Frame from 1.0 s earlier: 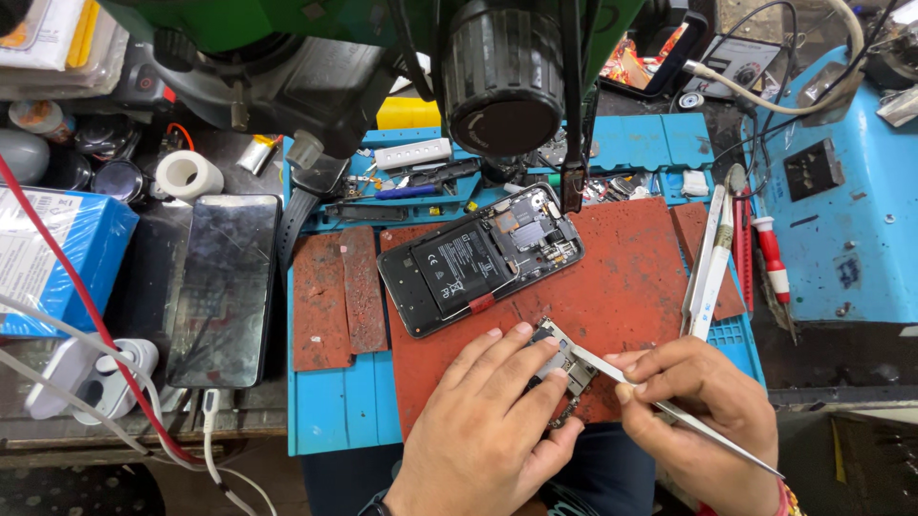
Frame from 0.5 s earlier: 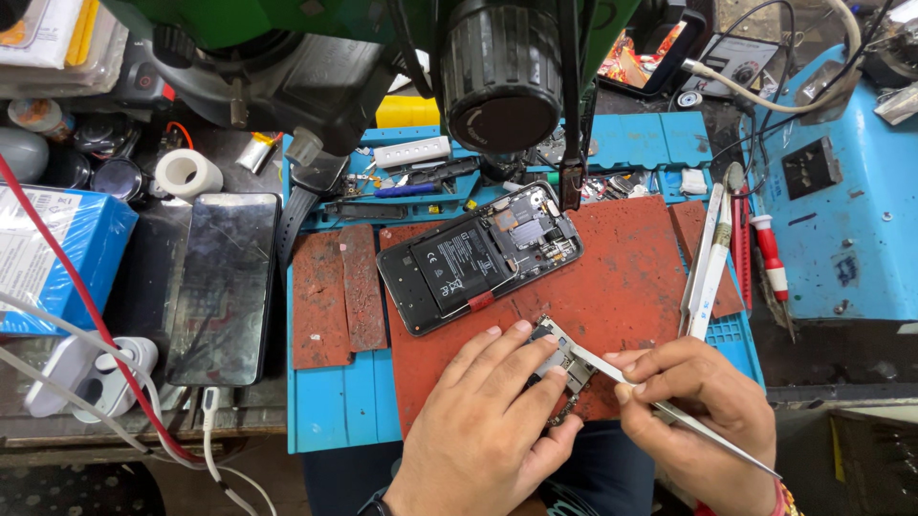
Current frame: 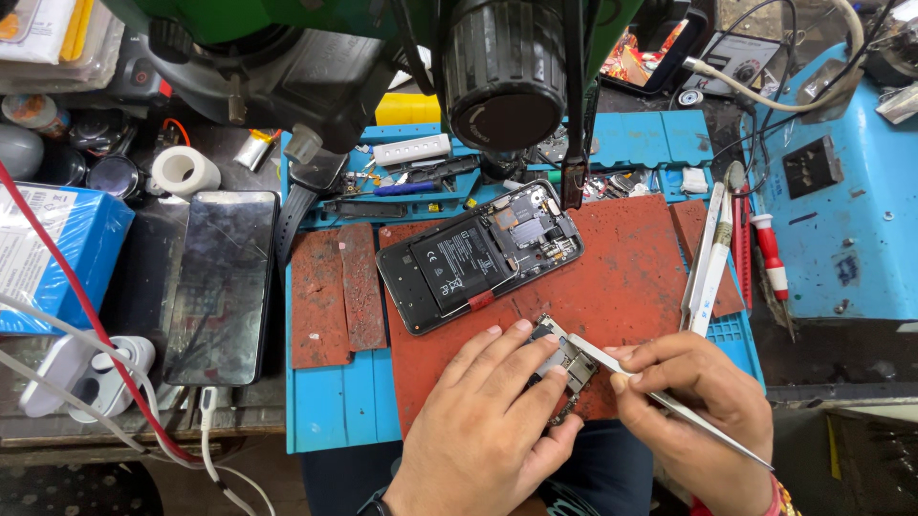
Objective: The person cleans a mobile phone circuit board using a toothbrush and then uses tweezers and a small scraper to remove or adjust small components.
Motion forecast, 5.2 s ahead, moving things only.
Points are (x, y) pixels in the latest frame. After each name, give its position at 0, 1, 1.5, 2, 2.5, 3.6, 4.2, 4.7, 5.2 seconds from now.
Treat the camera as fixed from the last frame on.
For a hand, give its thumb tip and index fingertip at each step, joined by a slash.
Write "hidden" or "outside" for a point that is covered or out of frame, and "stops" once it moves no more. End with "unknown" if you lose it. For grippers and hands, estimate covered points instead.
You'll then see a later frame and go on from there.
silver metal tweezers: (670, 403) (654, 393) (651, 393) (660, 397) (672, 401) (716, 452) (714, 423) (724, 399) (786, 352)
right hand: (619, 384)/(638, 388) (612, 385)/(623, 377) (610, 383)/(621, 372) (616, 380)/(631, 373) (628, 381)/(644, 374) (670, 430)/(694, 432) (660, 390)/(678, 390) (672, 370)/(686, 363) (718, 331)/(743, 300)

